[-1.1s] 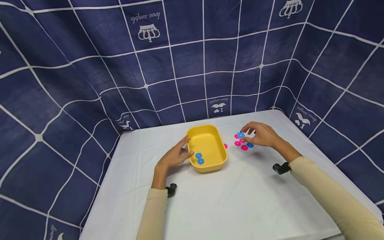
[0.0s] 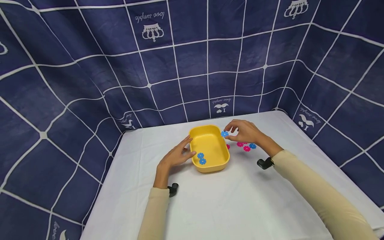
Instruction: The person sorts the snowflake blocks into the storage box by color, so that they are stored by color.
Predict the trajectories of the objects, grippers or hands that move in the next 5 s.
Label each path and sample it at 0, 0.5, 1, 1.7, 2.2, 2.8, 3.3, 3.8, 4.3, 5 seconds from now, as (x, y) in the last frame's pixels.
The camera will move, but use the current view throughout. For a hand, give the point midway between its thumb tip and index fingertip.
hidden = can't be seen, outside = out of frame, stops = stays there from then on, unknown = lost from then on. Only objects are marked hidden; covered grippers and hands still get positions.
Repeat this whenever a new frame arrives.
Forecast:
blue snowflake block: (224, 134) (213, 135) (203, 136) (199, 138) (197, 142) (196, 145) (197, 146) stops
right hand: (224, 135) (212, 137) (202, 139) (198, 140) (196, 142) (195, 146) stops

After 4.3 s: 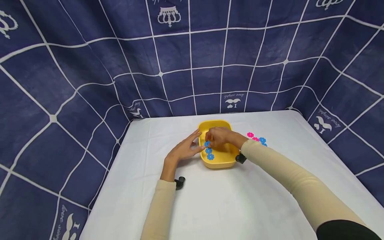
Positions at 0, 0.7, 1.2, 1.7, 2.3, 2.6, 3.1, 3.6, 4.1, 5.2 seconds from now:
right hand: (206, 145) (205, 143) (207, 140) (209, 139) (224, 133) (236, 130) (254, 129) (261, 130) (263, 134) (265, 140)

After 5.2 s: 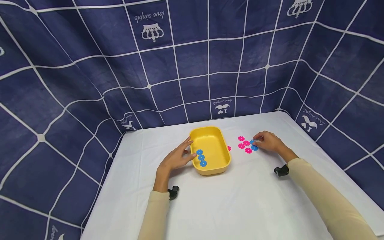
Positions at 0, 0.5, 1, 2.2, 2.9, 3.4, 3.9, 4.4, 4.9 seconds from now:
blue snowflake block: (253, 142) (252, 142) (253, 141) (252, 141) (253, 138) (253, 134) (251, 133) (244, 131) (230, 130)
right hand: (254, 142) (253, 143) (253, 143) (252, 142) (253, 140) (253, 135) (251, 134) (243, 133) (229, 132)

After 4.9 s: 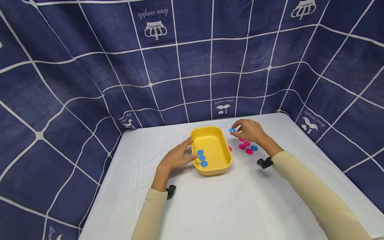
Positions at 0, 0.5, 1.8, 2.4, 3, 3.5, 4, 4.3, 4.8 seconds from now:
blue snowflake block: (232, 130) (218, 132) (201, 134) (198, 136) (198, 139) (197, 142) (197, 145) stops
right hand: (231, 132) (216, 133) (199, 136) (196, 137) (195, 140) (195, 144) (195, 146) stops

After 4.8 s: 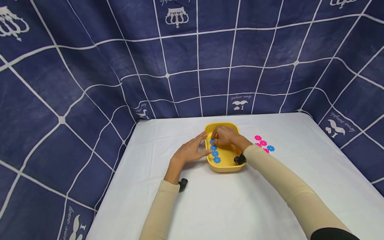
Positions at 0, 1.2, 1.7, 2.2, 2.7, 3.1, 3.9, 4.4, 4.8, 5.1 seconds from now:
right hand: (210, 143) (211, 137) (211, 133) (216, 131) (230, 128) (241, 128) (262, 132) (270, 136) (273, 139) (273, 141)

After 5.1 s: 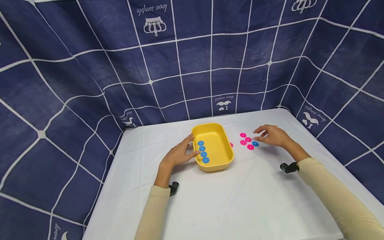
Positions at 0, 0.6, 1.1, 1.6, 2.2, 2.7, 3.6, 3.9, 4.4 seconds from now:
blue snowflake block: (255, 143) (255, 143) (255, 143) (255, 143) (255, 144) (255, 141) (254, 136) (252, 134) (247, 129)
right hand: (255, 137) (256, 140) (256, 145) (256, 145) (257, 146) (256, 144) (255, 137) (252, 135) (248, 131)

